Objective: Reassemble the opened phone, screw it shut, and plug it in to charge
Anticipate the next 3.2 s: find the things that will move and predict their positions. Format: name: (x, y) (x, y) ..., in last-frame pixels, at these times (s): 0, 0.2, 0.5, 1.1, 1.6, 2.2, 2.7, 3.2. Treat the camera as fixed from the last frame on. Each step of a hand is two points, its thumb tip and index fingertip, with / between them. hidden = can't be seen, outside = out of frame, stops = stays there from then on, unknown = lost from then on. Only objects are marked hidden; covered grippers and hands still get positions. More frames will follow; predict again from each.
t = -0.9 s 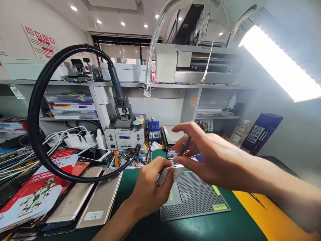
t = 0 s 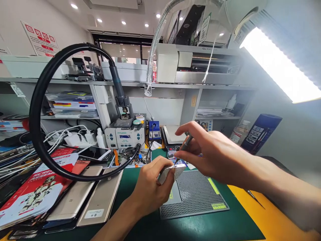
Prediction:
smartphone with dark screen: (170, 173) (170, 174) (170, 174) (170, 175) (171, 174) (170, 174) (178, 192) (179, 219)
left hand: (174, 169)/(174, 173) (173, 169)/(174, 172) (173, 169)/(174, 172) (173, 171)/(174, 174) (174, 170)/(174, 174) (173, 170)/(174, 174) (178, 191)/(184, 187) outside
right hand: (179, 154)/(177, 137) (182, 156)/(173, 135) (182, 158)/(173, 134) (182, 158)/(174, 133) (182, 157)/(172, 135) (186, 161)/(171, 133) (210, 142)/(204, 115) (199, 155)/(199, 151)

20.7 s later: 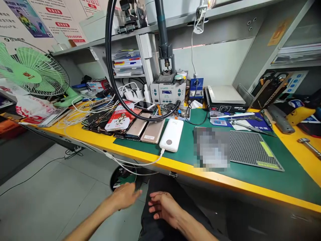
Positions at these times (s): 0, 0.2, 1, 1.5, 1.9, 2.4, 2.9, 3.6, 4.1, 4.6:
white multi-head charging cable: (110, 157) (110, 157) (115, 174) (116, 177) (124, 174) (155, 178) (159, 170) (158, 164) (181, 175) (206, 186)
left hand: (148, 186)/(136, 191) (146, 174)/(146, 174) (142, 185)/(145, 188) (138, 188)/(139, 207) (204, 171)/(206, 141) (208, 165)/(214, 140) (202, 145)/(214, 131) (210, 130)/(222, 126) (210, 129)/(223, 126) (209, 130)/(221, 128)
right hand: (151, 191)/(149, 196) (155, 194)/(153, 199) (168, 191)/(165, 193) (172, 188)/(168, 195) (192, 184)/(183, 186) (213, 177)/(201, 186) (212, 171)/(202, 181) (209, 172)/(201, 176) unknown

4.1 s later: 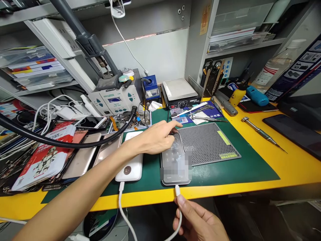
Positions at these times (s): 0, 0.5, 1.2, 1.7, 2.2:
white multi-head charging cable: (137, 235) (175, 229) (168, 231) (169, 220) (169, 211)
left hand: (169, 136)/(183, 127) (169, 138)/(181, 130) (163, 127)/(176, 123) (136, 154)/(148, 149) (156, 183)/(162, 172)

